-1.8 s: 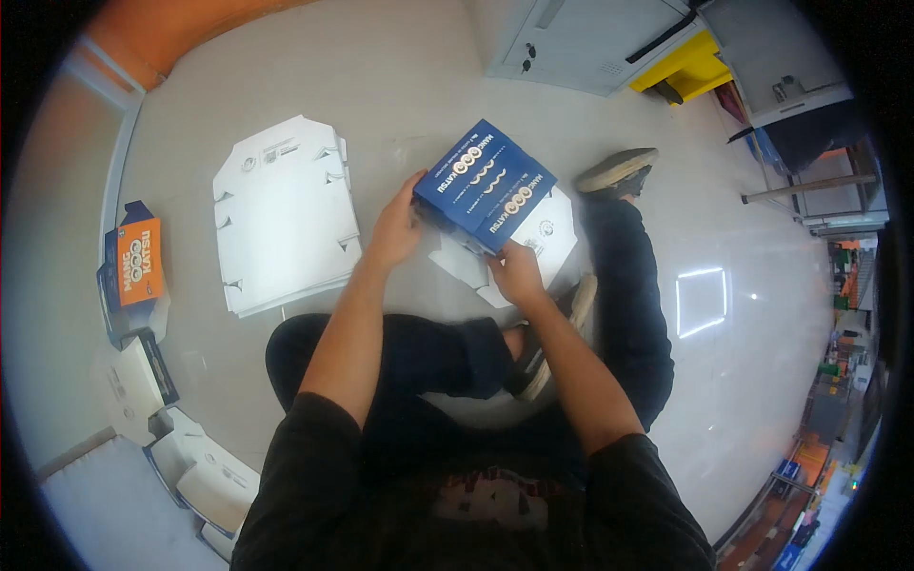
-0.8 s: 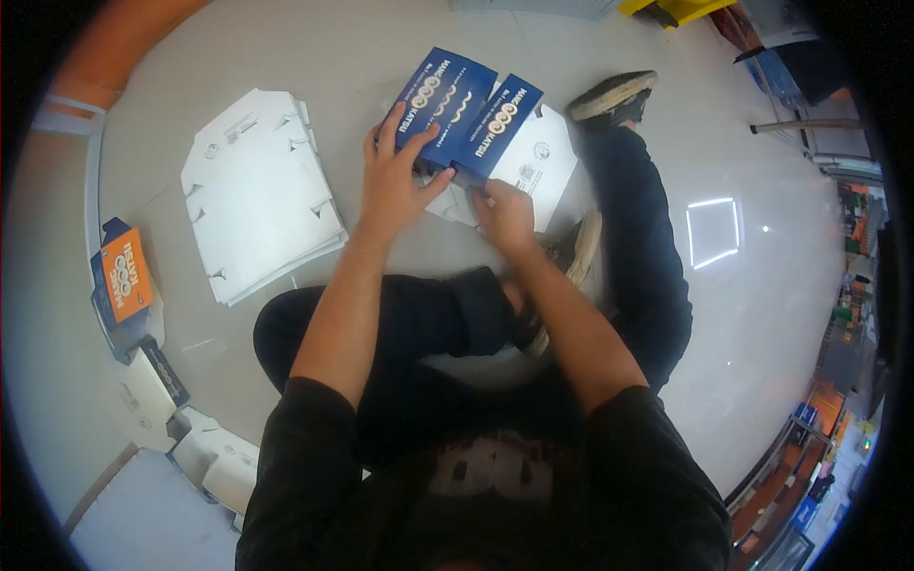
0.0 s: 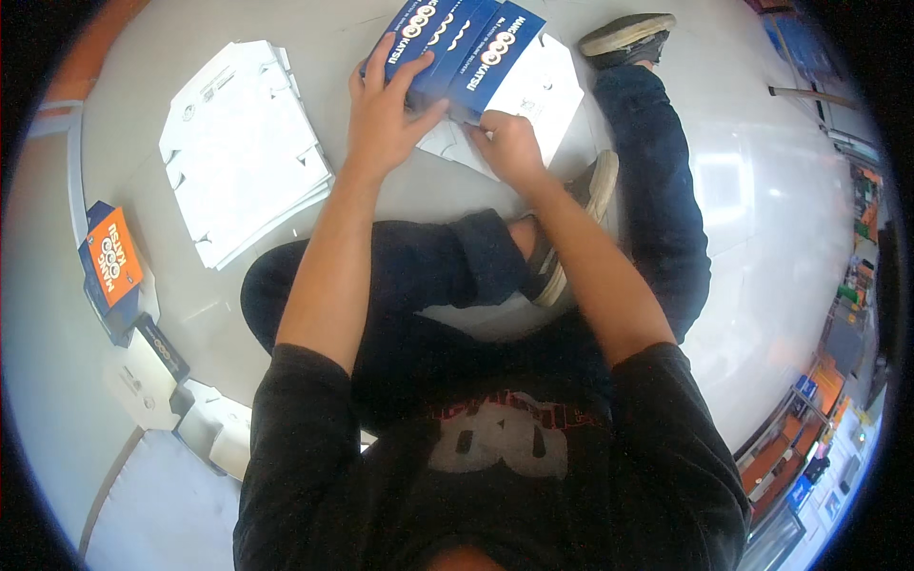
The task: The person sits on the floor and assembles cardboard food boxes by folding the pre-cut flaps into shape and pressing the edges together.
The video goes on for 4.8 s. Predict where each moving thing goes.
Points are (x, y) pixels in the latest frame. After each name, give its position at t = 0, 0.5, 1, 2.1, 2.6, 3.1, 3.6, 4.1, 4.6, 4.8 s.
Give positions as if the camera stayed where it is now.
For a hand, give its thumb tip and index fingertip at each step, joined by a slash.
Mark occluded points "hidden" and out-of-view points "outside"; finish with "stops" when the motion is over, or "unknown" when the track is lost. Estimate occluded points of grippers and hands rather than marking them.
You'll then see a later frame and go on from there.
stack of nested blue food boxes: (433, 40) (440, 37) (395, 57) (393, 58) (399, 59) (405, 60) (408, 76) (408, 52) (396, 46) (400, 45)
blue and white folded food box: (500, 60) (496, 65) (462, 75) (461, 86) (460, 86) (460, 84) (465, 75) (465, 44) (454, 38) (458, 38)
left hand: (442, 103)/(431, 57) (436, 101)/(423, 56) (443, 99)/(413, 47) (447, 94)/(413, 46) unknown
right hand: (471, 132)/(475, 130) (462, 130)/(461, 131) (522, 77)/(523, 40) (472, 45)/(450, 31) (474, 43)/(460, 31) (480, 42)/(468, 23) (475, 154)/(473, 138) (462, 121)/(462, 110) (448, 113)/(445, 103) (446, 119)/(445, 108)

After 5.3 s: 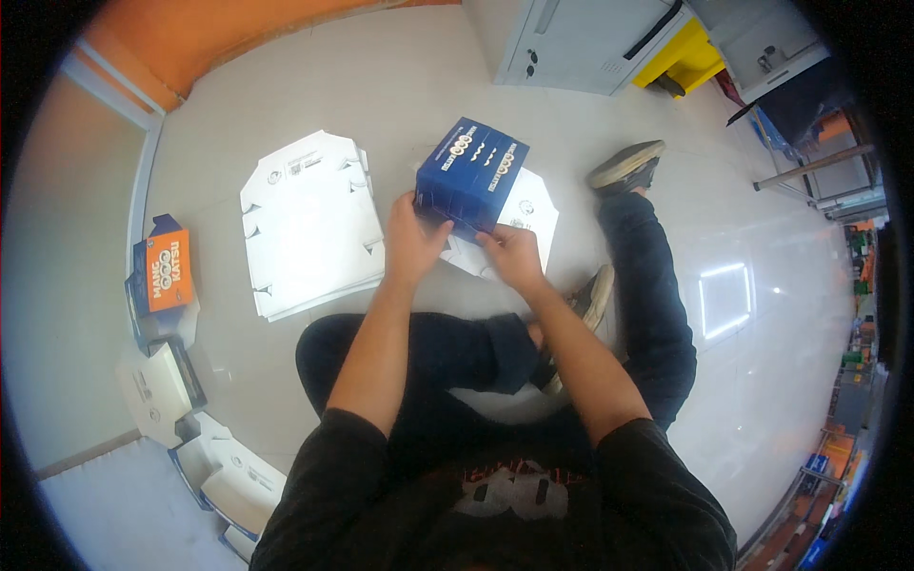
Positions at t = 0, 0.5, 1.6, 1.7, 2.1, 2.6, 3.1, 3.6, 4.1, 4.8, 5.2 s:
stack of nested blue food boxes: (463, 168) (452, 183) (447, 203) (447, 203) (447, 203) (447, 203) (447, 203) (457, 196) (436, 190) stops
blue and white folded food box: (503, 174) (494, 195) (488, 189) (488, 189) (488, 189) (488, 189) (488, 189) (488, 189) (462, 201) (475, 197) (475, 197)
blue and white folded food box: (243, 487) (243, 487) (243, 487) (243, 487) (244, 469) (409, 323) (616, 322) (561, 180) (499, 216) (504, 202) (506, 204)
left hand: (448, 224)/(419, 193) (448, 242)/(412, 218) (276, 437)/(246, 438) (271, 464)/(240, 467) (235, 505)/(220, 506) (378, 388)/(318, 346) (510, 293)/(491, 249) (461, 210)/(429, 170) (442, 208)/(417, 180) (475, 217)/(449, 179) (483, 221)/(449, 178)
right hand: (482, 239)/(484, 234) (479, 254)/(485, 250) (517, 307)/(509, 295) (519, 304)/(512, 292) (516, 308)/(510, 295) (507, 428)/(491, 353) (636, 327)/(637, 302) (563, 182)/(568, 160) (507, 202)/(518, 185) (497, 266)/(499, 233) (493, 263)/(501, 232)

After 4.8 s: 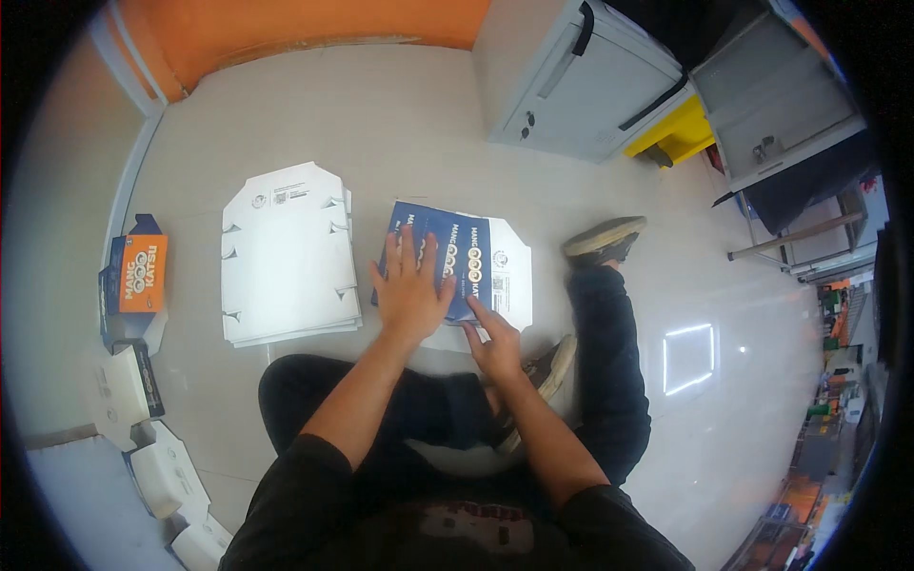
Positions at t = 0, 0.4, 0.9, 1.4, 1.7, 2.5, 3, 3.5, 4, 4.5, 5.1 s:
blue and white folded food box: (478, 267) (480, 270) (475, 269) (475, 271) (508, 279) (467, 272) (474, 276) stops
right hand: (463, 327)/(469, 297) (460, 324)/(472, 296) (475, 332)/(479, 316) (468, 329)/(475, 327) (471, 326)/(477, 328) (458, 332)/(447, 322) (484, 325)/(475, 304) (499, 247)/(483, 227) (495, 239)/(478, 224) (489, 239)/(473, 228) (478, 244)/(471, 230)

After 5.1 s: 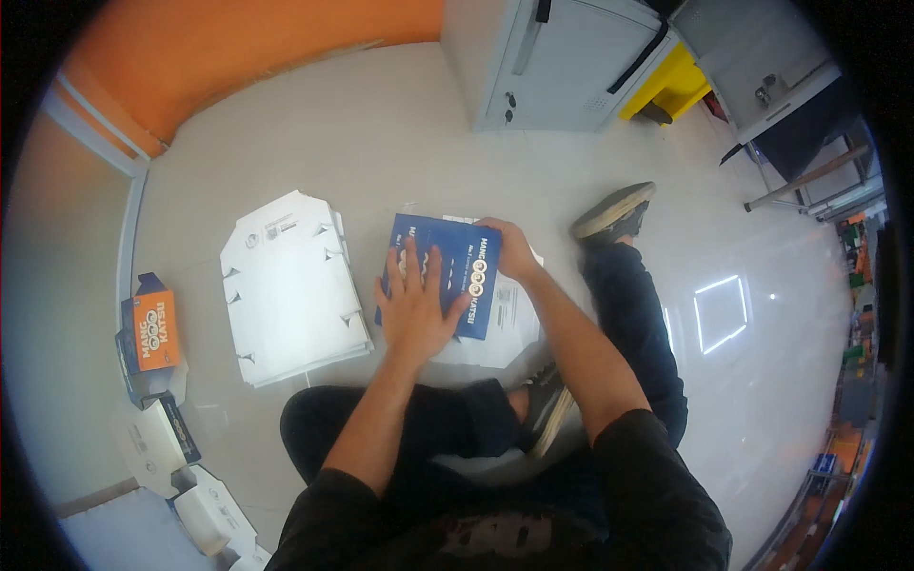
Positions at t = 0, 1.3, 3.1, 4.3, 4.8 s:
stack of nested blue food boxes: (421, 260) (417, 313) (423, 312) (424, 317) (413, 302)
blue and white folded food box: (480, 281) (473, 300) (474, 310) (469, 304) (460, 296)
left hand: (465, 297)/(432, 249) (424, 278)/(413, 247) (434, 275)/(434, 253) (436, 290)/(431, 257) (441, 324)/(425, 278)
right hand: (480, 242)/(471, 229) (450, 263)/(444, 250) (466, 267)/(456, 254) (500, 330)/(490, 313) (471, 354)/(476, 347)

